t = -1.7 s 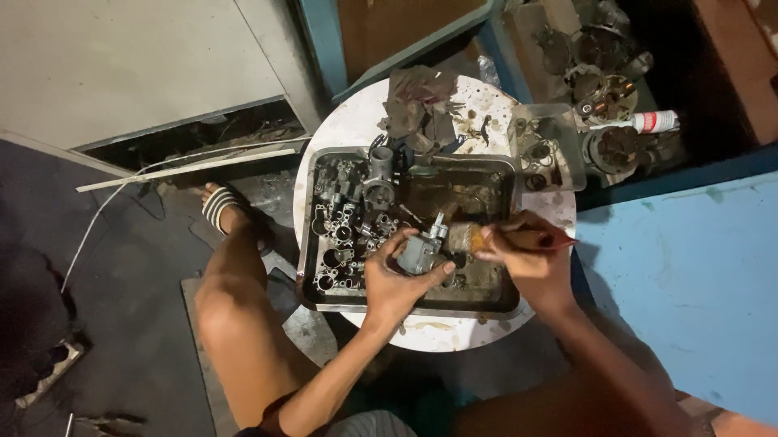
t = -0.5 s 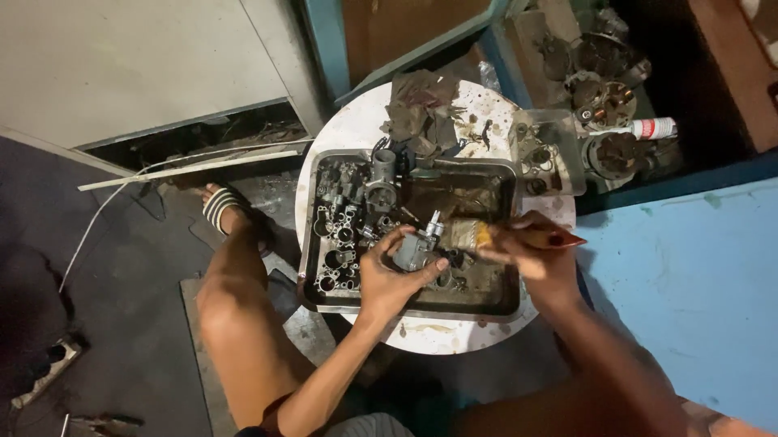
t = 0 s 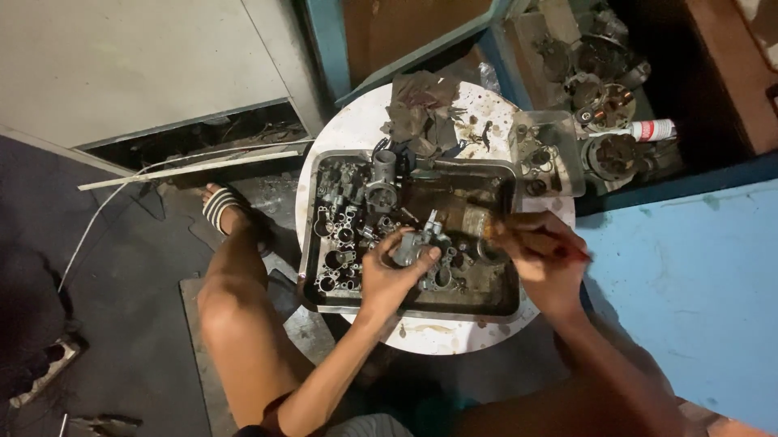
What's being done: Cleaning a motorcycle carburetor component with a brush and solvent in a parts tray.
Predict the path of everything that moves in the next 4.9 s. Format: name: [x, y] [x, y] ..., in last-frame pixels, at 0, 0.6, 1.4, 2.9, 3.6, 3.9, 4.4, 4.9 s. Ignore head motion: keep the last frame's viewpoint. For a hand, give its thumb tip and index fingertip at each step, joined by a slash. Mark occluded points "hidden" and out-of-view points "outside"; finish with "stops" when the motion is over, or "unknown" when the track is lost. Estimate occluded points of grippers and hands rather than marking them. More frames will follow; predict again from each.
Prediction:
gray metal carburetor body: [422, 251] [433, 265] [433, 274] [423, 249] [415, 249] [417, 256] [421, 256] [412, 253]
paintbrush with red-tipped yellow handle: [511, 233] [510, 232] [509, 242] [502, 253] [514, 241] [511, 238] [491, 253] [480, 269]
left hand: [439, 253]/[414, 231] [424, 242]/[428, 253] [414, 242]/[417, 262] [451, 260]/[412, 230] [413, 232]/[401, 235] [388, 233]/[384, 253] [397, 234]/[409, 248] [405, 225]/[399, 231]
right hand: [505, 228]/[516, 228] [507, 224]/[515, 220] [506, 230]/[504, 227] [478, 249]/[495, 246] [495, 224]/[496, 232] [478, 241]/[496, 240] [489, 240]/[503, 238] [473, 261]/[480, 252]

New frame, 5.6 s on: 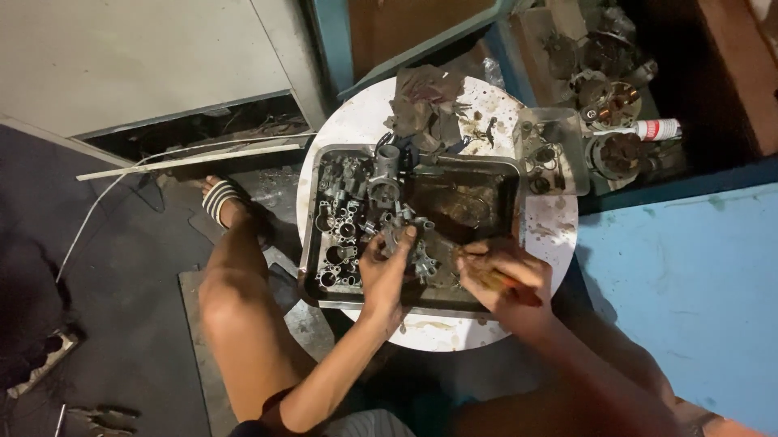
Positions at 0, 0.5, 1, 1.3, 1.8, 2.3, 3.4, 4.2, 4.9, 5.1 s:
gray metal carburetor body: [404, 240] [400, 236] [401, 239] [400, 240] [417, 252] [429, 270] [398, 238] [398, 239] [400, 239] [404, 242]
paintbrush with red-tipped yellow handle: [480, 266] [492, 271] [485, 291] [532, 267] [502, 276] [499, 286] [506, 270] [495, 270] [492, 274] [506, 262]
left hand: [417, 226]/[397, 233] [425, 235]/[389, 233] [416, 248]/[385, 237] [410, 240]/[377, 231] [400, 226]/[401, 234] [415, 239]/[419, 249] [421, 243]/[377, 225] [420, 242]/[379, 227] [413, 241]/[379, 226] [392, 235]/[385, 230]
right hand: [467, 264]/[460, 252] [466, 277]/[446, 267] [465, 273]/[476, 286] [489, 248]/[514, 249] [487, 271]/[484, 261] [475, 296]/[484, 291] [486, 244]/[491, 243] [484, 257]/[496, 257] [483, 262]/[485, 262] [494, 249]/[495, 246]

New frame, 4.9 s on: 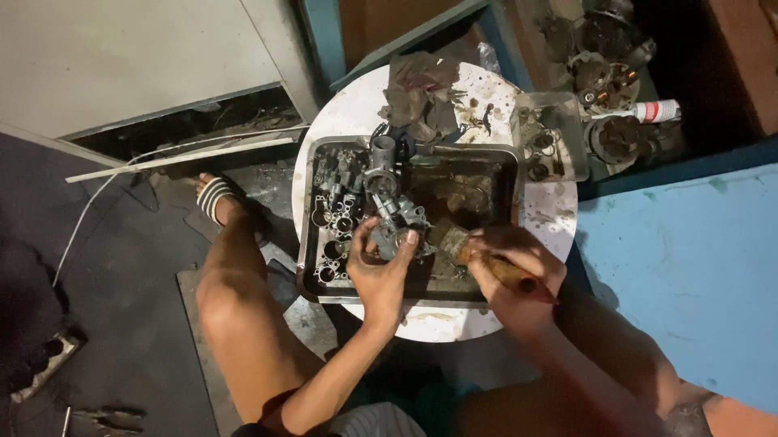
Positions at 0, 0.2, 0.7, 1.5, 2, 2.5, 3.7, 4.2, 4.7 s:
gray metal carburetor body: [397, 231] [403, 234] [401, 243] [405, 249] [409, 254] [413, 252] [415, 260] [413, 259] [411, 253]
paintbrush with red-tipped yellow handle: [492, 263] [507, 251] [514, 244] [504, 255] [506, 252] [509, 259] [493, 256] [482, 258] [491, 262]
left hand: [411, 232]/[376, 218] [390, 227]/[383, 222] [354, 220]/[376, 215] [363, 221]/[399, 220] [377, 218]/[413, 228] [370, 222]/[392, 227] [380, 232]/[405, 232] [376, 232]/[399, 236] [377, 230]/[397, 236]
right hand: [483, 252]/[485, 252] [493, 238]/[494, 235] [464, 243]/[481, 234] [483, 238]/[497, 224] [483, 241]/[499, 227] [484, 253]/[502, 239] [462, 257]/[484, 248] [487, 266]/[495, 257] [513, 253]/[509, 246]

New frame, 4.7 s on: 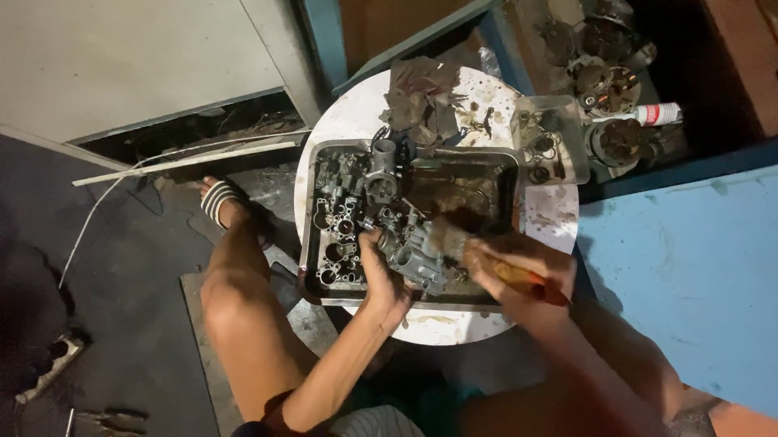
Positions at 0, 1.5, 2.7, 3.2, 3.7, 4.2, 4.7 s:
gray metal carburetor body: [412, 254] [401, 236] [397, 226] [394, 229] [400, 228] [400, 236] [422, 255]
paintbrush with red-tipped yellow handle: [494, 263] [498, 261] [467, 281] [475, 276] [467, 268] [490, 256] [490, 255]
left hand: [378, 231]/[399, 237] [360, 210]/[394, 210] [385, 214]/[388, 220] [391, 229]/[393, 224] [392, 233]/[397, 231] [398, 237]/[395, 229] [421, 256]/[410, 231]
right hand: [516, 254]/[511, 247] [477, 267]/[491, 258] [456, 293]/[454, 276] [476, 300]/[464, 275] [459, 266]/[466, 262] [470, 235]/[483, 237] [537, 278]/[494, 238]

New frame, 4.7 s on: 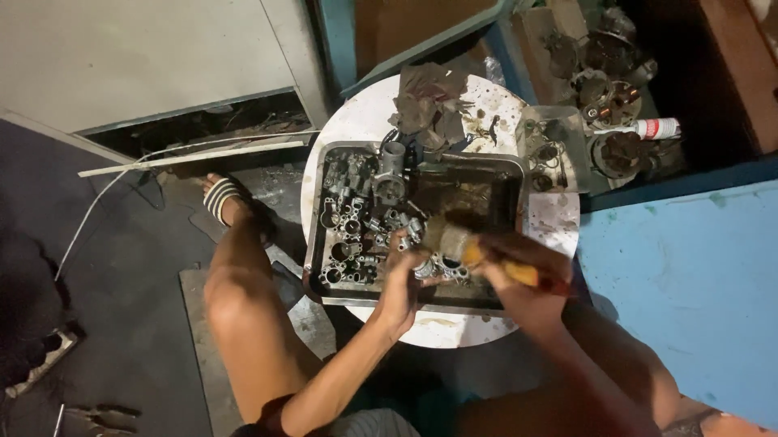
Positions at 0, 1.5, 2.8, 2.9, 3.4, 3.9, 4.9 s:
gray metal carburetor body: [427, 257] [443, 271] [436, 275] stops
paintbrush with red-tipped yellow handle: [496, 259] [521, 248] [497, 277] [514, 274] [512, 260] [503, 252] [498, 251]
left hand: [426, 259]/[416, 233] [466, 295]/[446, 253] [457, 281]/[444, 260] [455, 281]/[444, 262] [453, 282]/[436, 258] [456, 283]/[437, 251] [452, 290]/[434, 247]
right hand: [542, 283]/[501, 243] [507, 238]/[511, 256] [473, 281]/[480, 264] [481, 277]/[488, 261] [480, 249]/[487, 251] [499, 233]/[498, 239] [513, 254]/[490, 254]

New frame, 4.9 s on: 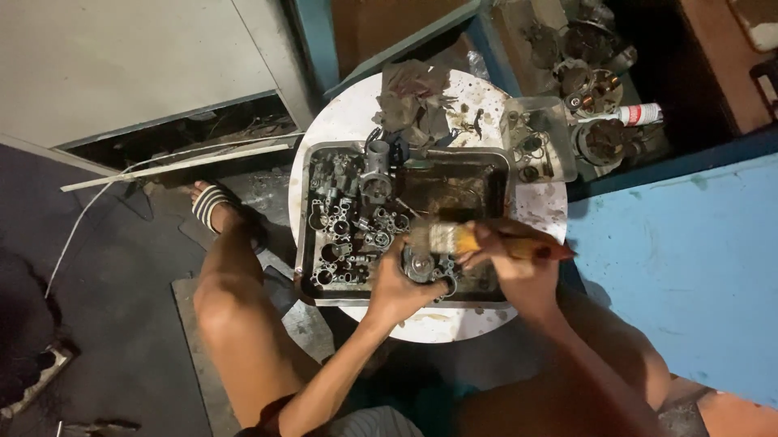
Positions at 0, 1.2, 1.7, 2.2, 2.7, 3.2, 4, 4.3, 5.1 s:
paintbrush with red-tipped yellow handle: [487, 243] [481, 248] [485, 246] [485, 246] [502, 240] [485, 251] [501, 248] [495, 251] [490, 260]
left hand: [443, 284]/[424, 242] [446, 285]/[429, 247] [444, 287]/[428, 251] [448, 290]/[428, 252] [444, 289]/[424, 245] [435, 282]/[415, 235] stops
right hand: [502, 245]/[480, 247] [487, 230]/[491, 232] [463, 239]/[464, 242] [468, 246]/[471, 246] [487, 250]/[492, 247] [481, 230]/[483, 228] [488, 225]/[494, 235] [486, 223]/[492, 242] [461, 227]/[482, 248]

